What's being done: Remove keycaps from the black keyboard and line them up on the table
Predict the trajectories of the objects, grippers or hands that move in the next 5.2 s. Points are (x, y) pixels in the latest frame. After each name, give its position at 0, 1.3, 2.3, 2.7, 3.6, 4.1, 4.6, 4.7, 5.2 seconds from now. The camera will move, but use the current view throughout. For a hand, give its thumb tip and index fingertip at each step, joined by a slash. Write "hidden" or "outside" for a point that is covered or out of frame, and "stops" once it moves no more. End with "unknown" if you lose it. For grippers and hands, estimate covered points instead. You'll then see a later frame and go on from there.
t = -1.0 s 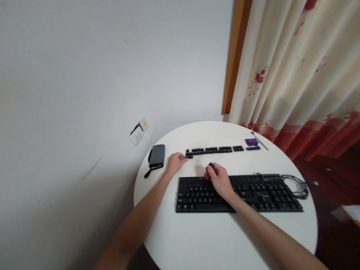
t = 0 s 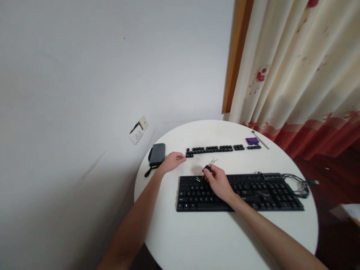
wire keycap puller with black handle: (207, 169) (199, 173) (217, 160) (219, 159) (218, 160) stops
black keycap: hidden hidden (211, 170) (196, 154) stops
left hand: (187, 160)/(186, 162) (193, 190)/(193, 187) (210, 173)/(212, 170) (197, 156)/(197, 155) (197, 159)/(196, 147) stops
right hand: (204, 170)/(205, 176) (196, 174)/(197, 183) (215, 161)/(215, 167) (217, 159)/(215, 165) (215, 159)/(214, 166) (215, 160)/(213, 167) stops

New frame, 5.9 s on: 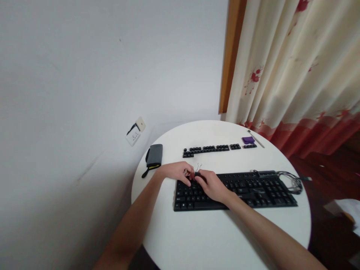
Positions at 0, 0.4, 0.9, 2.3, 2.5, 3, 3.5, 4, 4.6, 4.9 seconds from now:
wire keycap puller with black handle: (197, 175) (192, 179) (197, 175) (215, 158) stops
black keycap: hidden hidden hidden (208, 166) (210, 166) (208, 164) (195, 158) (196, 158) (195, 154) (195, 155)
left hand: (192, 188)/(191, 182) (192, 195)/(191, 184) (195, 193)/(193, 186) (208, 169)/(211, 168) (209, 169)/(211, 168) (208, 165)/(208, 163) (197, 161)/(198, 160) (197, 161)/(196, 149) (196, 157)/(194, 146) (198, 157)/(195, 146)
right hand: (196, 177)/(195, 182) (194, 185)/(192, 188) (196, 178)/(194, 181) (213, 159)/(213, 164) stops

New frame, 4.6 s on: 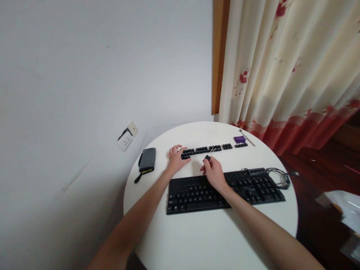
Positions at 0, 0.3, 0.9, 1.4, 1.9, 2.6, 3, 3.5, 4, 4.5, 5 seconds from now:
wire keycap puller with black handle: (207, 158) (206, 160) (206, 160) (205, 160) (196, 169) (190, 181) (192, 177) (200, 165) (206, 160) (207, 159) (212, 156)
black keycap: hidden hidden hidden hidden hidden hidden hidden (195, 175) (200, 168) (200, 168) (194, 160)
left hand: (189, 159)/(187, 149) (191, 159)/(188, 148) (191, 159)/(187, 148) (189, 159)/(186, 148) (189, 164)/(190, 160) (190, 196)/(191, 187) (193, 196)/(190, 188) (196, 179)/(195, 179) (200, 171)/(201, 168) (200, 170)/(203, 169) (195, 162)/(197, 160)
right hand: (205, 159)/(205, 165) (204, 160)/(204, 166) (203, 161)/(203, 167) (203, 161)/(203, 167) (194, 171)/(196, 177) (191, 185)/(191, 188) (191, 179)/(190, 185) (198, 167)/(197, 173) (204, 160)/(203, 168) (204, 160)/(204, 169) (209, 156)/(205, 166)

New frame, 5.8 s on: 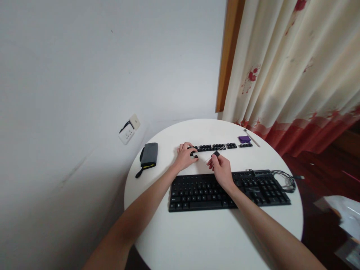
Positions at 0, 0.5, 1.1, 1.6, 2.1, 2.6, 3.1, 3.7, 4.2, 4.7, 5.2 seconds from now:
wire keycap puller with black handle: (216, 154) (216, 154) (215, 154) (215, 155) (214, 156) (213, 155) (214, 155) (205, 164) (200, 175) (201, 174) (206, 162)
left hand: (197, 159)/(197, 152) (196, 157)/(196, 147) (195, 156)/(195, 146) (192, 157)/(191, 146) (194, 157)/(192, 145) (195, 156)/(193, 144) (191, 150)/(188, 141) (196, 171)/(197, 172) (197, 192)/(196, 184) (202, 192)/(201, 185) (202, 175)/(202, 173)
right hand: (213, 154)/(209, 164) (212, 154)/(209, 164) (212, 155)/(209, 164) (212, 155)/(208, 165) (211, 155)/(208, 165) (211, 156)/(208, 165) (211, 155)/(209, 164) (203, 165)/(205, 171) (200, 179)/(203, 185) (201, 177)/(199, 181) (204, 162)/(206, 168)

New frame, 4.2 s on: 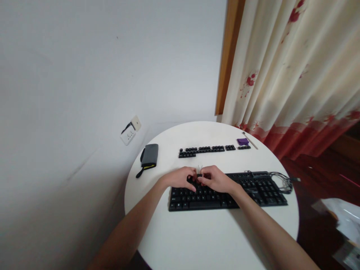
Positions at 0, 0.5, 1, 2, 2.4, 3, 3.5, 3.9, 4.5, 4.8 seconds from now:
wire keycap puller with black handle: (199, 175) (200, 174) (206, 163) (212, 157) (219, 152) stops
black keycap: hidden hidden (200, 172) (207, 168) (199, 155) (200, 157) (198, 154) stops
left hand: (196, 192)/(195, 184) (201, 192)/(201, 186) (201, 175)/(201, 173) (204, 169)/(205, 167) (201, 158)/(201, 156) (200, 159)/(200, 151) (198, 157)/(197, 148) (197, 156)/(197, 148) (197, 156)/(196, 148) (186, 148)/(188, 145)
right hand: (199, 179)/(202, 186) (200, 177)/(198, 181) (204, 163)/(205, 169) (210, 157)/(210, 162) (217, 152)/(215, 158) stops

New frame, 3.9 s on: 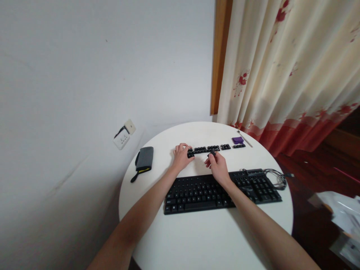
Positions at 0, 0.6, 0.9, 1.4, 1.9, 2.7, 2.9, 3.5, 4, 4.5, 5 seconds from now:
wire keycap puller with black handle: (212, 154) (212, 154) (213, 152) (215, 151) (202, 170) (200, 176) (200, 174) (208, 162) (209, 161) (213, 159) (217, 156)
black keycap: hidden hidden hidden hidden hidden hidden hidden (203, 173) (203, 172) (199, 166) (196, 161)
left hand: (193, 158)/(192, 149) (192, 157)/(192, 149) (181, 149)/(183, 147) (199, 174)/(201, 176) (197, 175)/(198, 180) (200, 192)/(197, 187) (201, 192)/(197, 187) (202, 176)/(203, 171) (204, 175)/(206, 172) (200, 169)/(201, 166) (199, 163)/(198, 162)
right hand: (210, 153)/(209, 159) (210, 153)/(209, 159) (211, 152)/(210, 158) (211, 151)/(212, 155) (201, 173)/(204, 178) (201, 179)/(199, 182) (200, 177)/(199, 180) (205, 164)/(206, 169) (207, 163)/(208, 168) (210, 160)/(211, 166) (215, 156)/(214, 162)

